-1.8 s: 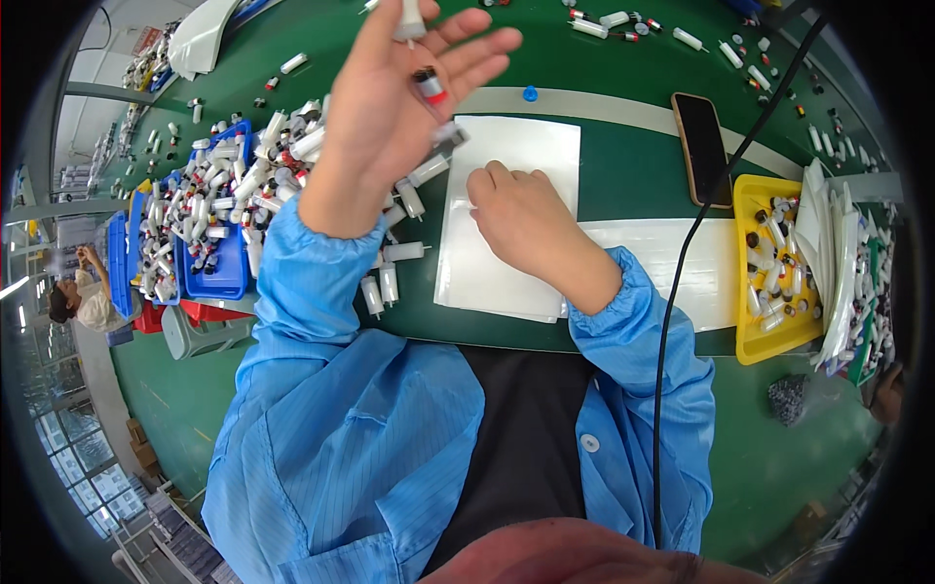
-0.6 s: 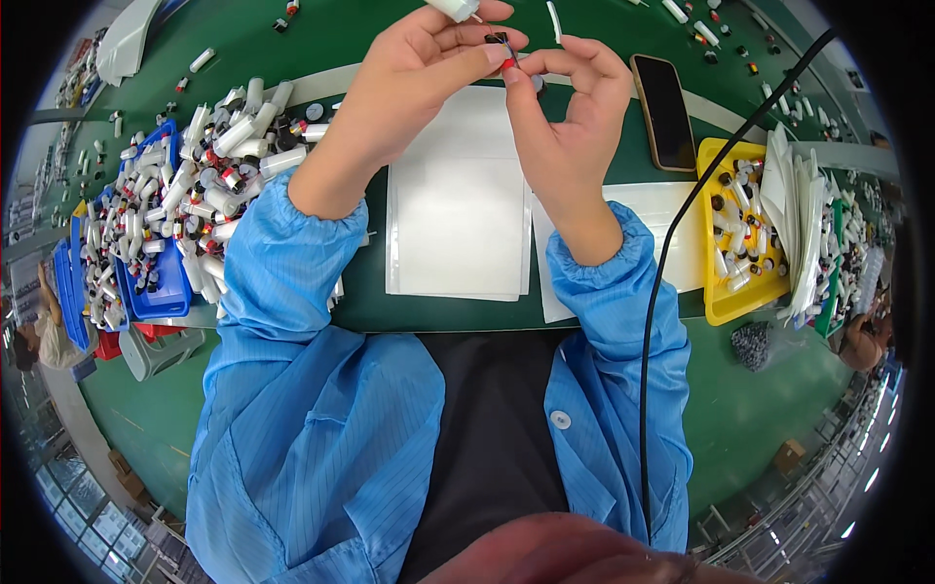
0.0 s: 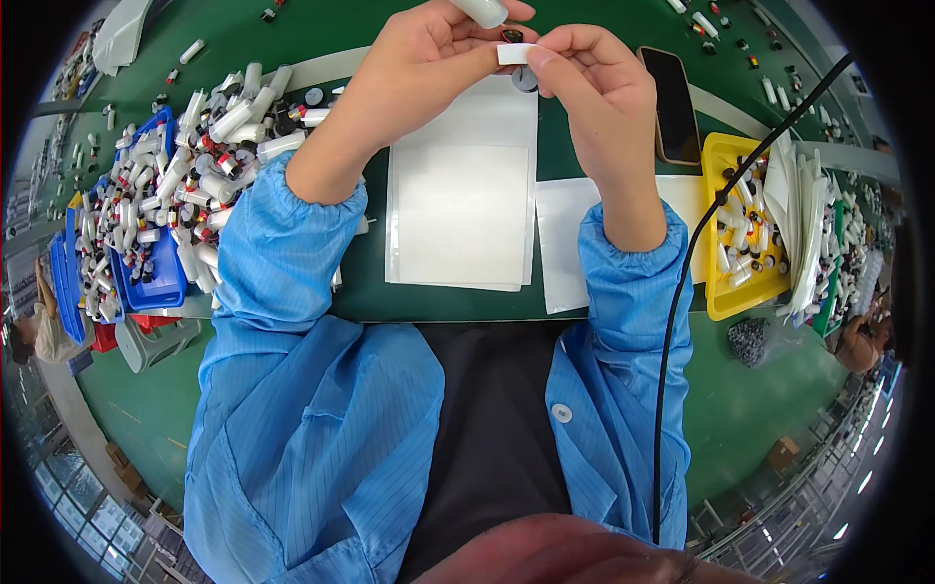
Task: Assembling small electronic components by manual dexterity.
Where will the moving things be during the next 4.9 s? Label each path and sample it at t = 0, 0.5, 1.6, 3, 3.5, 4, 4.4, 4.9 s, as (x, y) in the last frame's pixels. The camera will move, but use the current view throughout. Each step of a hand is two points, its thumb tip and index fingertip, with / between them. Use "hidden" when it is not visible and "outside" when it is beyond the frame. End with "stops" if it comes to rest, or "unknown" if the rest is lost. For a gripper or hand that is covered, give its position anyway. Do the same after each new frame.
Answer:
white cylinder assembly with wired battery: (481, 10) (464, 16) outside stops
white cylinder assembly with wired battery: hidden hidden outside (399, 110) (409, 11) (441, 4) (442, 11) (467, 27)
small white adhesive foam strip: hidden hidden hidden hidden (498, 11) (531, 14) (524, 37) (493, 67)
left hand: (508, 48)/(519, 13) (516, 55)/(522, 27) outside (386, 85)/(427, 118) outside/(439, 8) (488, 52)/(494, 17) (475, 36)/outside (497, 65)/(513, 29)
right hand: (537, 57)/(540, 42) (532, 52)/(536, 45) (446, 175)/(450, 160) (452, 139)/(454, 125) (454, 93)/(503, 31) (499, 73)/(535, 31) (531, 59)/(540, 37) (512, 64)/(510, 56)

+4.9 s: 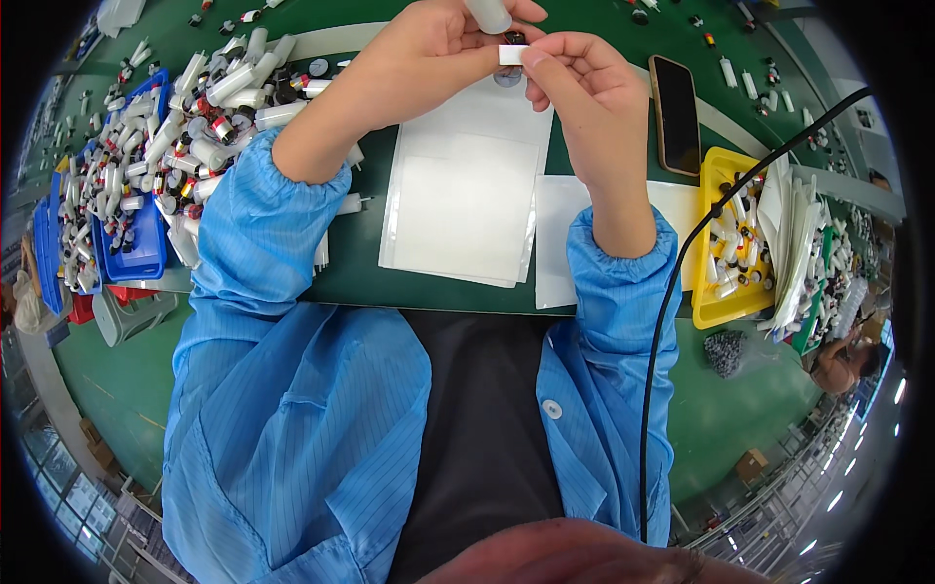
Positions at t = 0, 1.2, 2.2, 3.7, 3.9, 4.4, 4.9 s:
white cylinder assembly with wired battery: (488, 13) outside outside stops
white cylinder assembly with wired battery: hidden hidden hidden outside outside (569, 1) (569, 2)
left hand: (517, 54)/(538, 21) outside unknown
right hand: (533, 55)/(531, 47) (498, 87)/(505, 76) (478, 161)/(482, 142) (536, 59)/(602, 40) (545, 52)/(605, 39) stops

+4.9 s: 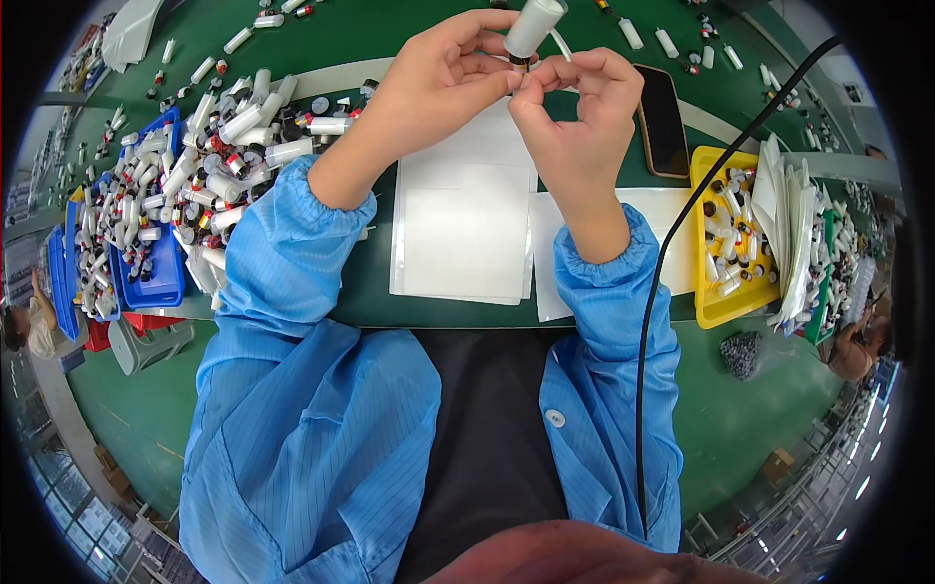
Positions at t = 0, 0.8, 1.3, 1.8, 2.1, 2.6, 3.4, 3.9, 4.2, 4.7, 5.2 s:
white cylinder assembly with wired battery: (535, 26) (512, 33) (475, 25) (428, 74) outside outside stops
white cylinder assembly with wired battery: hidden hidden hidden hidden hidden hidden (242, 17) outside outside (220, 166) hidden
white cylinder assembly with wired battery: hidden hidden hidden outside outside outside outside outside outside outside (410, 26)
small white adhesive foam strip: (561, 44) (519, 66) (521, 66) (377, 2) outside hidden hidden hidden hidden hidden hidden
left hand: (518, 75)/(527, 22) (518, 76)/(532, 34) (517, 79)/(530, 52) (498, 81)/(522, 48) outside (241, 9)/(234, 4) (237, 43)/(235, 30) (284, 8)/outside (269, 10)/outside (218, 179)/(226, 125) (347, 0)/outside
right hand: (524, 81)/(568, 59) (541, 66)/(540, 59) (532, 75)/(540, 66) (532, 79)/(505, 50) (512, 81)/(505, 71) (490, 103)/(487, 95) (477, 187)/(476, 167) (482, 185)/(481, 171) (480, 177)/(482, 168) (481, 169)/(485, 160) (486, 155)/(492, 146)

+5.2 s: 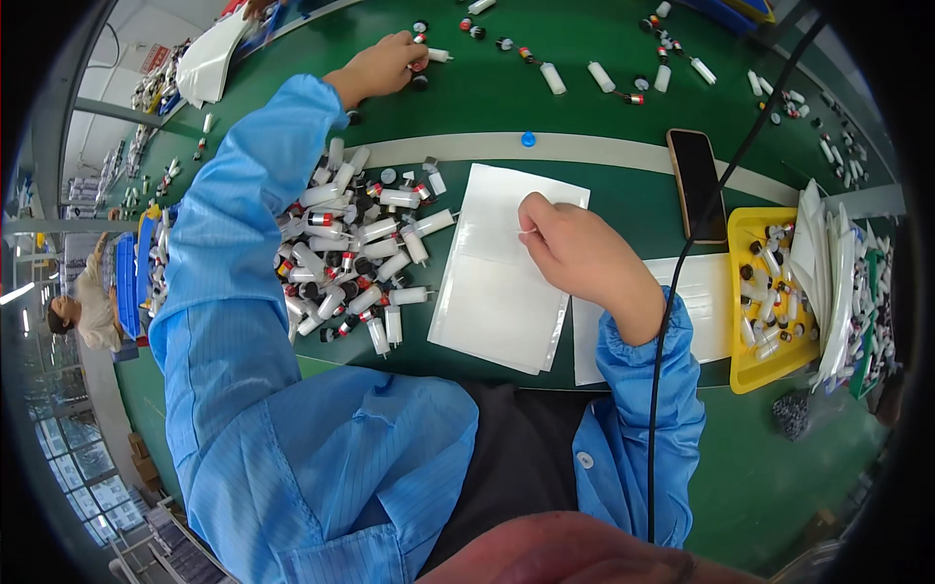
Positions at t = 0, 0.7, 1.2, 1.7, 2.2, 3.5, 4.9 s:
white cylinder assembly with wired battery: (452, 126) (526, 236) (567, 191) (473, 95) (499, 102) (506, 128) (494, 163)
small white adhesive foam strip: (527, 234) (575, 139) (562, 144) (517, 185) (513, 183) (551, 159) (544, 176)
left hand: (407, 71)/(417, 64) (529, 205)/(557, 185) (569, 198)/(586, 190) (476, 79)/(525, 82) (508, 137)/(532, 118) (531, 174)/(543, 134) (541, 182)/(561, 132)
right hand: (532, 232)/(537, 223) (597, 144)/(573, 141) (595, 155)/(598, 146) (520, 200)/(534, 188) (520, 196)/(532, 189) (564, 175)/(567, 159) (559, 171)/(555, 148)

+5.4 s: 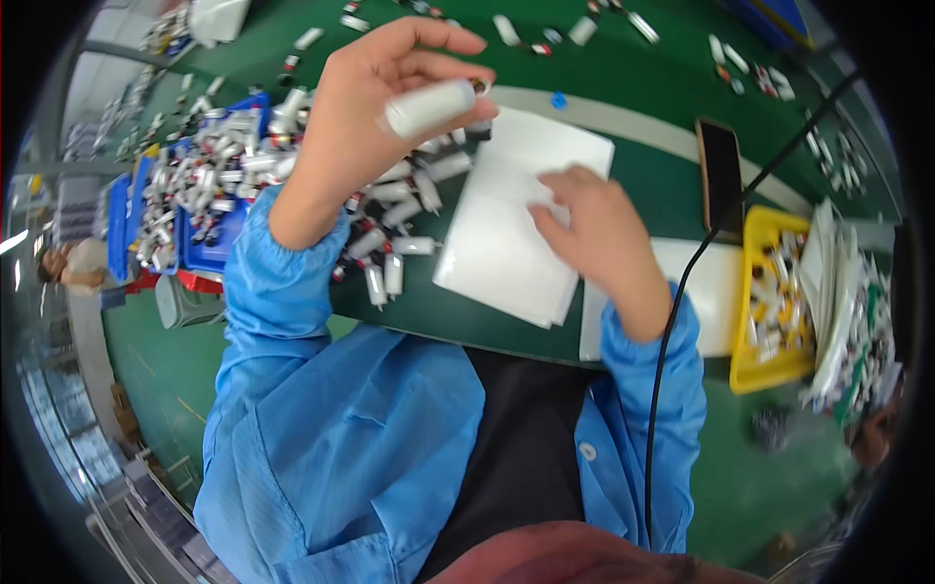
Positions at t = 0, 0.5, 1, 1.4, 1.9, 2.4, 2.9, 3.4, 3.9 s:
white cylinder assembly with wired battery: (431, 107) (385, 52) stops
white cylinder assembly with wired battery: hidden (347, 26) outside (550, 166) (562, 101) (532, 81) (520, 65) (514, 85) (528, 96)
small white adhesive foam strip: hidden hidden (545, 174) (601, 85) (610, 87) (619, 90) (625, 91) (627, 95) (585, 133)
left hand: (473, 96)/(473, 48) (349, 16)/(337, 12) outside (499, 63)/(551, 90) (567, 104)/(603, 117) (517, 51)/(583, 65) (569, 125)/(589, 92) (569, 114)/(579, 84) (570, 128)/(588, 101)
right hand: (545, 204)/(552, 184) (545, 224)/(557, 205) (548, 187)/(565, 172) (547, 186)/(596, 108) (612, 147)/(685, 93) (562, 156)/(615, 106) (590, 143)/(622, 105) (588, 144)/(629, 112) (609, 137)/(606, 126)

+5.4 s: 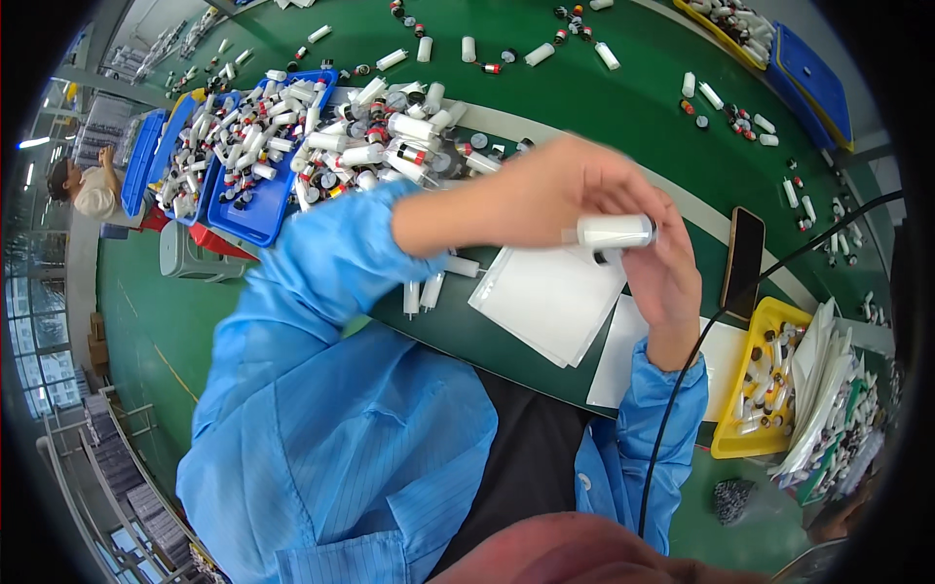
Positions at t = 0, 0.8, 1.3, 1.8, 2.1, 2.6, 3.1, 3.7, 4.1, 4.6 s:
white cylinder assembly with wired battery: (469, 50) (469, 50) (460, 72) (355, 127) hidden hidden hidden hidden hidden hidden
white cylinder assembly with wired battery: hidden hidden hidden hidden hidden (535, 33) (363, 158) hidden hidden hidden
left hand: (642, 231)/(659, 212) (429, 22)/(409, 23) (493, 65)/(502, 54) (359, 145)/(386, 118) (474, 41)/(490, 34) (508, 16)/(517, 16) (369, 106)/(382, 96) (632, 59)/(614, 65) (643, 26)/(630, 35) (626, 112)/(626, 104)
right hand: (665, 235)/(645, 191) (650, 226)/(643, 208) (634, 226)/(632, 210) (583, 241)/(592, 225) (582, 244)/(591, 236) (580, 245)/(589, 241) (581, 248)/(589, 246) (633, 228)/(635, 226) (611, 266)/(614, 262) (615, 270)/(625, 257)

